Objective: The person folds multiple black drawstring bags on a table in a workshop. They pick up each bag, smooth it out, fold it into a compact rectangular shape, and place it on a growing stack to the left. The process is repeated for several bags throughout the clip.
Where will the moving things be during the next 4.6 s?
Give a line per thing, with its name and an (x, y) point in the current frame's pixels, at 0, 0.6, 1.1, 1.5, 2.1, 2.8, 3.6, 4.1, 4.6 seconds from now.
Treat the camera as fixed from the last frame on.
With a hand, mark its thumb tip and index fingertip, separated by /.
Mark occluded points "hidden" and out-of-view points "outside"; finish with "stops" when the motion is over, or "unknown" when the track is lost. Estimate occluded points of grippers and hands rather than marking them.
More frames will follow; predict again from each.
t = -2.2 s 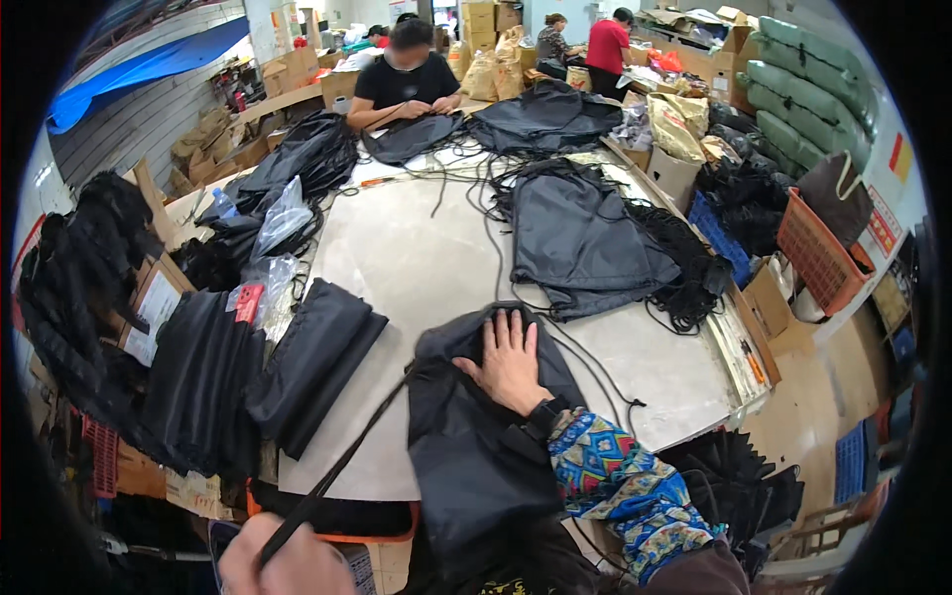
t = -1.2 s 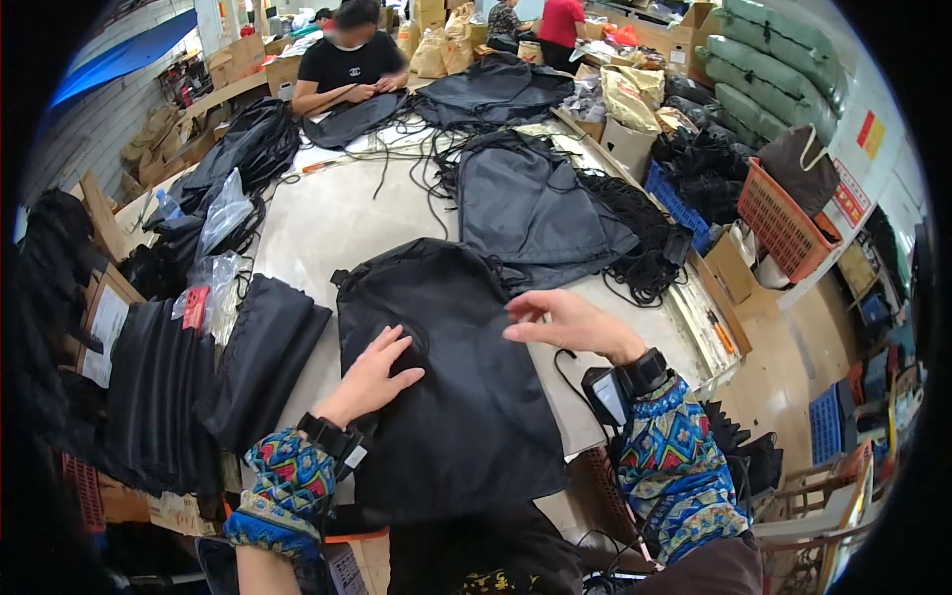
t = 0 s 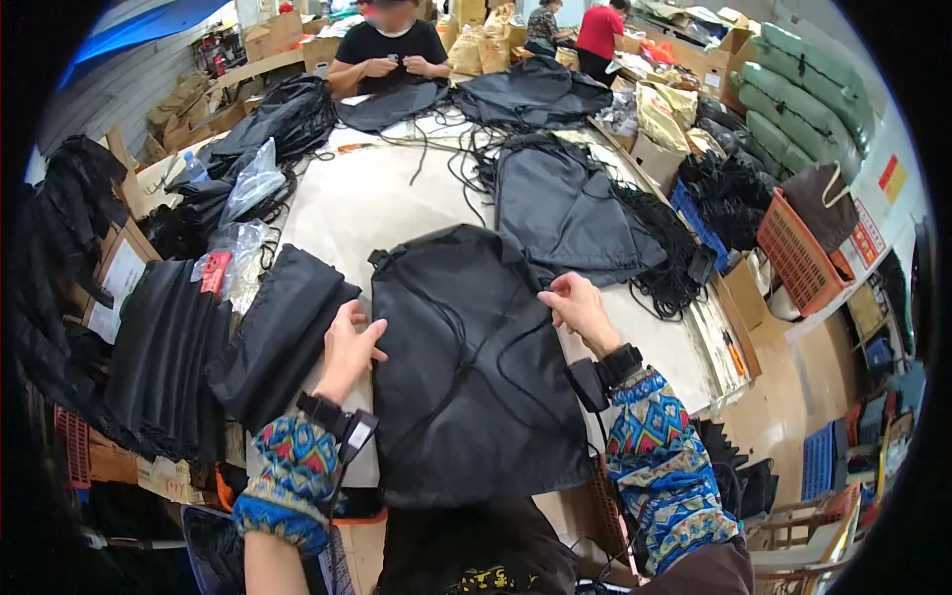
black drawstring bag: (473, 369) (477, 400) (468, 407) (465, 408) (468, 406) (472, 387) (454, 390) (449, 399) (254, 329)
left hand: (383, 325)/(371, 309) (411, 332)/(408, 300) (444, 333)/(466, 305) (446, 397)/(477, 381) (399, 419)/(424, 394) (431, 391)/(420, 360) (451, 396)/(444, 357) (429, 382)/(416, 365) (232, 327)/(223, 317)
right hand: (541, 299)/(550, 291) (548, 306)/(540, 300) (517, 391)/(488, 373) (596, 450)/(555, 414) (542, 394)/(532, 391) (544, 357)/(542, 377) (479, 397)/(487, 355) (503, 384)/(510, 351) (467, 425)/(463, 389)

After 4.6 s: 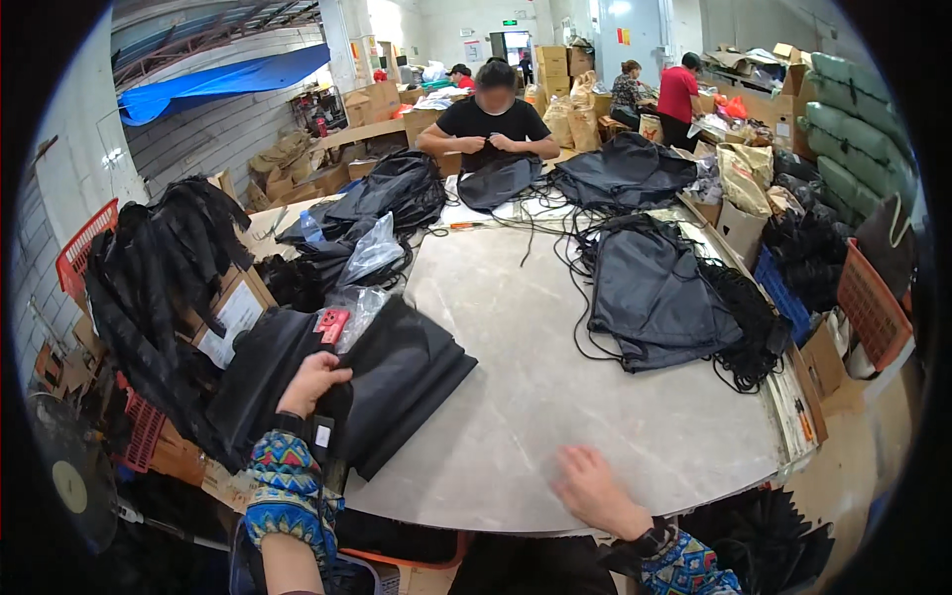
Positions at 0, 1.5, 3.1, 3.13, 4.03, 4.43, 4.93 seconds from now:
black drawstring bag: (654, 297) (650, 300) (574, 459) (576, 456) (549, 448) (567, 438) (567, 436)
left hand: (350, 374)/(342, 365) (375, 392)/(366, 357) (342, 507)/(349, 513) (317, 513)/(325, 518) (544, 461)/(551, 427) (548, 421)/(554, 389) (524, 466)/(519, 430)
right hand: (558, 483)/(560, 452) (653, 355)/(651, 350) (550, 440)/(561, 404) (552, 436)/(564, 400) (656, 420)/(649, 424) (707, 413)/(692, 416) (604, 478)/(619, 448)

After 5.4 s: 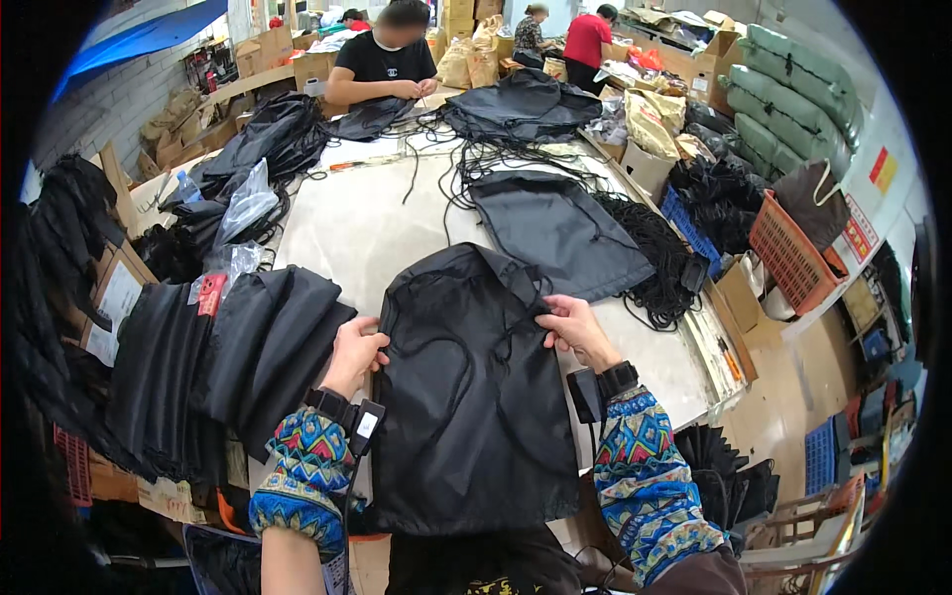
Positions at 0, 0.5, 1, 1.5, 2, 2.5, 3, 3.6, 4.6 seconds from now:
black drawstring bag: (470, 390) (470, 427) (467, 426) (471, 429) (467, 442) (453, 420) (460, 407) (472, 400) (192, 316)
left hand: (387, 337)/(383, 324) (461, 386)/(463, 336) (451, 339)/(463, 312) (457, 417)/(479, 401) (452, 445)/(508, 428) (378, 431)/(386, 423) (389, 398)/(366, 371) (478, 393)/(469, 369) (171, 312)/(166, 299)
right hand: (538, 318)/(537, 307) (556, 342)/(543, 336) (476, 418)/(462, 405) (570, 441)/(535, 413) (563, 497)/(531, 472) (535, 375)/(539, 388) (536, 367)/(544, 377) (527, 401)/(520, 372) (257, 323)/(274, 334)

